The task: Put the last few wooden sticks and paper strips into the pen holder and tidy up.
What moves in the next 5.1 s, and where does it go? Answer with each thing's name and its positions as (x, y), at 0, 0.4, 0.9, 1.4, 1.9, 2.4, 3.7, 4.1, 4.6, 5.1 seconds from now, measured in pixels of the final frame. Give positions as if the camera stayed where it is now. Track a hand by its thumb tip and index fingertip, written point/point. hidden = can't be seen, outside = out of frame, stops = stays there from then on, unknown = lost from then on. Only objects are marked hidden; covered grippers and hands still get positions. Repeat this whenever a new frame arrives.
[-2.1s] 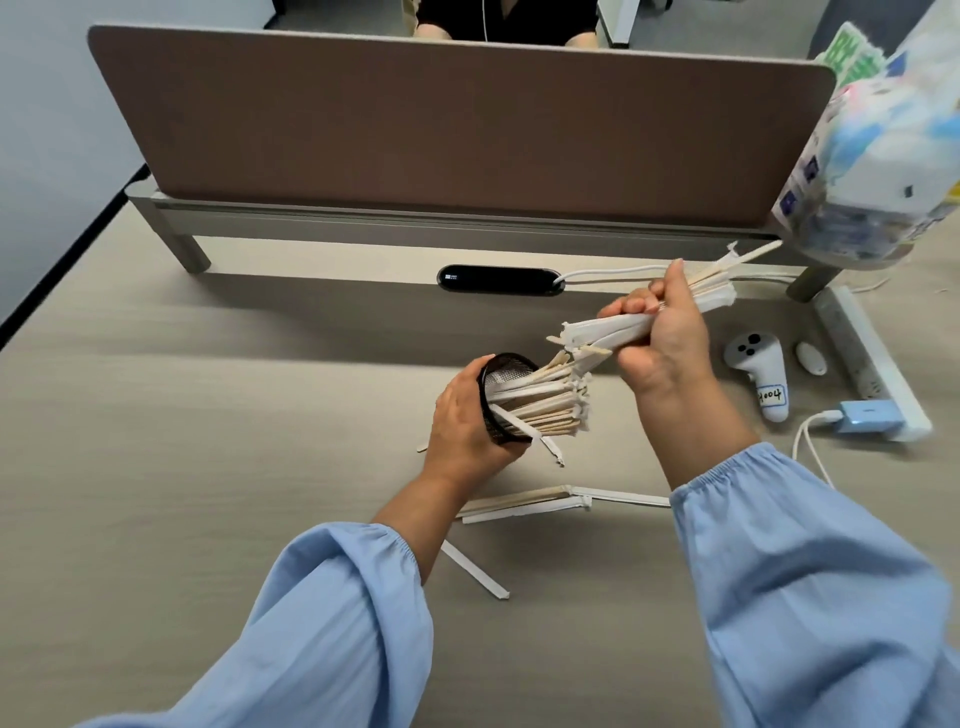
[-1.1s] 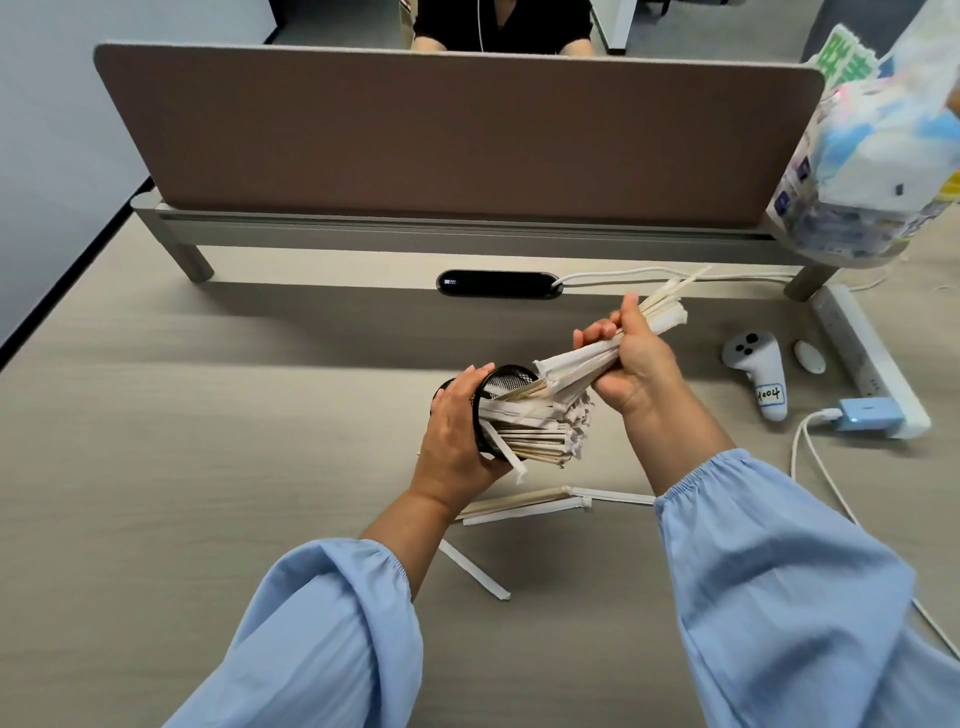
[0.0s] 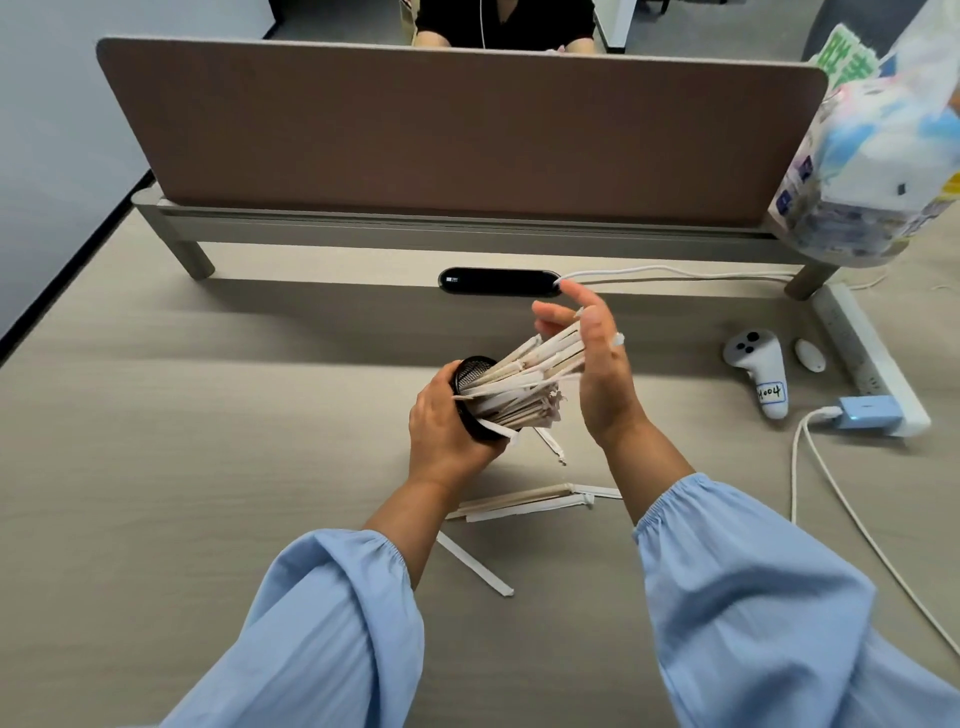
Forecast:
black mesh pen holder: (474, 399) (461, 404) (471, 398) (440, 385) (431, 396) (414, 412) (479, 413) (464, 415) (439, 431) (355, 454)
bundle of wooden sticks and paper strips: (537, 362) (515, 370) (504, 384) hidden hidden hidden hidden hidden hidden hidden
white paper strip: (600, 491) (600, 491) (600, 491) (600, 491) (600, 491) (600, 491) (603, 498) (530, 479) hidden hidden
few bare wooden sticks: (511, 500) (511, 500) (511, 500) (511, 500) (511, 500) (511, 500) (511, 500) (498, 495) (498, 496) (454, 486)
white paper strip: (528, 507) (528, 507) (528, 507) (528, 507) (528, 507) (528, 507) (528, 507) (507, 512) (493, 501) hidden
left hand: (513, 425)/(464, 362) (499, 435)/(450, 372) (510, 425)/(463, 360) (477, 414)/(424, 351) (464, 424)/(425, 357) (449, 441)/(413, 375) (518, 448)/(483, 382) (506, 447)/(463, 386) (483, 462)/(433, 403) (403, 480)/(343, 428)
right hand: (573, 309)/(552, 290) (570, 307)/(544, 292) (518, 346)/(512, 332) (509, 392)/(500, 377) (487, 348)/(482, 347) (390, 389)/(391, 375) (638, 493)/(630, 485) (526, 497)/(525, 472) (519, 496)/(524, 482) (463, 512)/(475, 500)

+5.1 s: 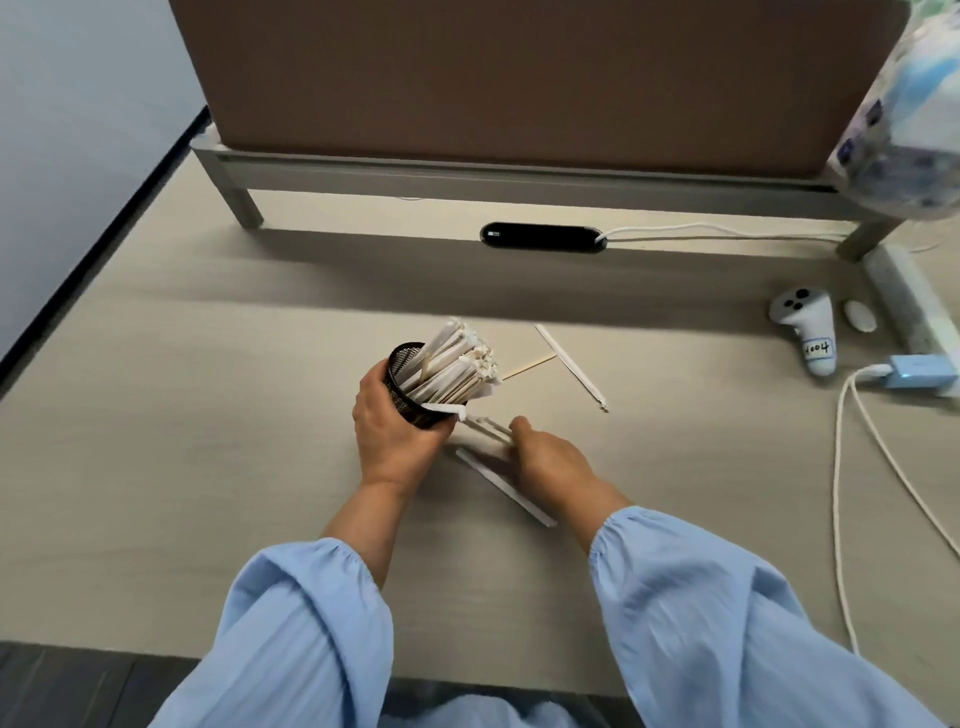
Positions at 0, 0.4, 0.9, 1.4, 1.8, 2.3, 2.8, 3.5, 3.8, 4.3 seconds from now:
black mesh pen holder: (413, 384) (392, 380) (421, 346) (427, 324) (419, 324) (420, 332) (453, 335) (449, 321) (447, 321) (437, 314)
few bare wooden sticks: (495, 431) (495, 421) (556, 357) (551, 343) (500, 368) (559, 284) (514, 269) hidden hidden hidden
white paper strip: (506, 488) (558, 443) hidden hidden hidden hidden hidden hidden hidden hidden
white paper strip: (573, 366) (573, 366) (550, 334) (551, 315) hidden hidden hidden hidden hidden hidden
single wooden stick: (522, 369) (522, 369) (522, 369) (522, 369) (493, 374) hidden hidden hidden hidden hidden
left hand: (458, 410)/(400, 361) (435, 405)/(376, 356) (460, 370)/(410, 322) (468, 345)/(422, 300) (459, 342)/(407, 302) (461, 356)/(415, 311) (491, 365)/(444, 302) (494, 350)/(444, 291) (491, 356)/(440, 291) (486, 340)/(435, 283)
right hand: (509, 449)/(520, 440) (524, 434)/(519, 423) (564, 368)/(571, 367) (581, 351)/(579, 344) (500, 378)/(511, 363) (539, 292)/(542, 301) (473, 247)/(472, 270) (461, 259)/(479, 219) (446, 277)/(444, 232) (467, 258)/(492, 220)

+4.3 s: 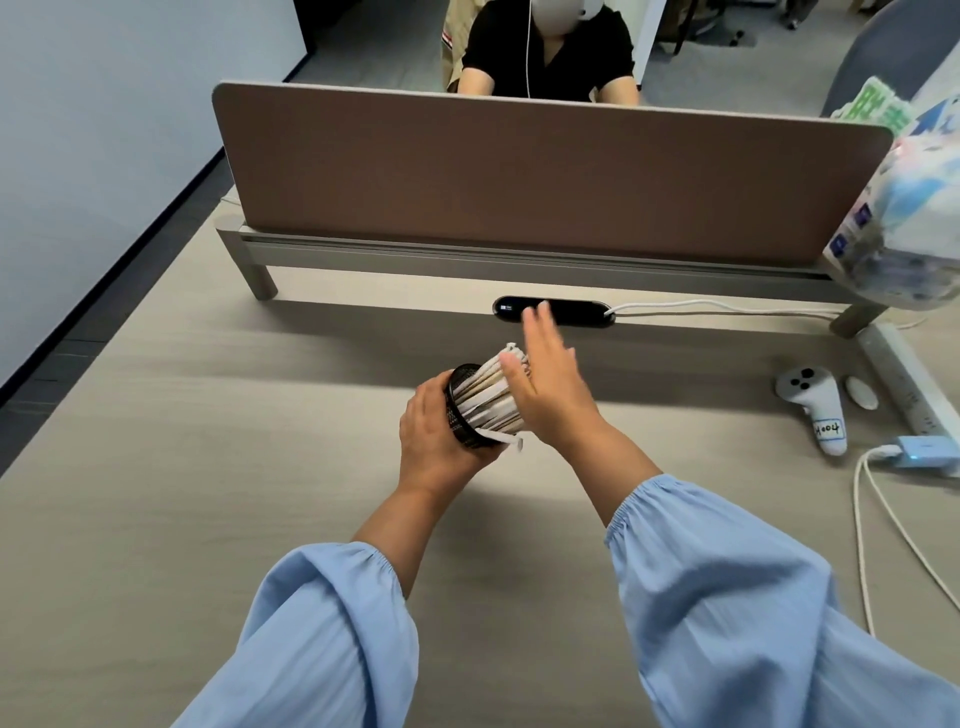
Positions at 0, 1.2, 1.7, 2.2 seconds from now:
black mesh pen holder: (468, 407) (318, 378) (299, 330) (286, 314)
left hand: (519, 436)/(464, 373) (351, 392)/(309, 343) (287, 343)/(284, 311) (267, 317)/(272, 293)
right hand: (499, 354)/(520, 314) (389, 341)/(390, 318) (302, 345)/(312, 310) (288, 322)/(300, 291)

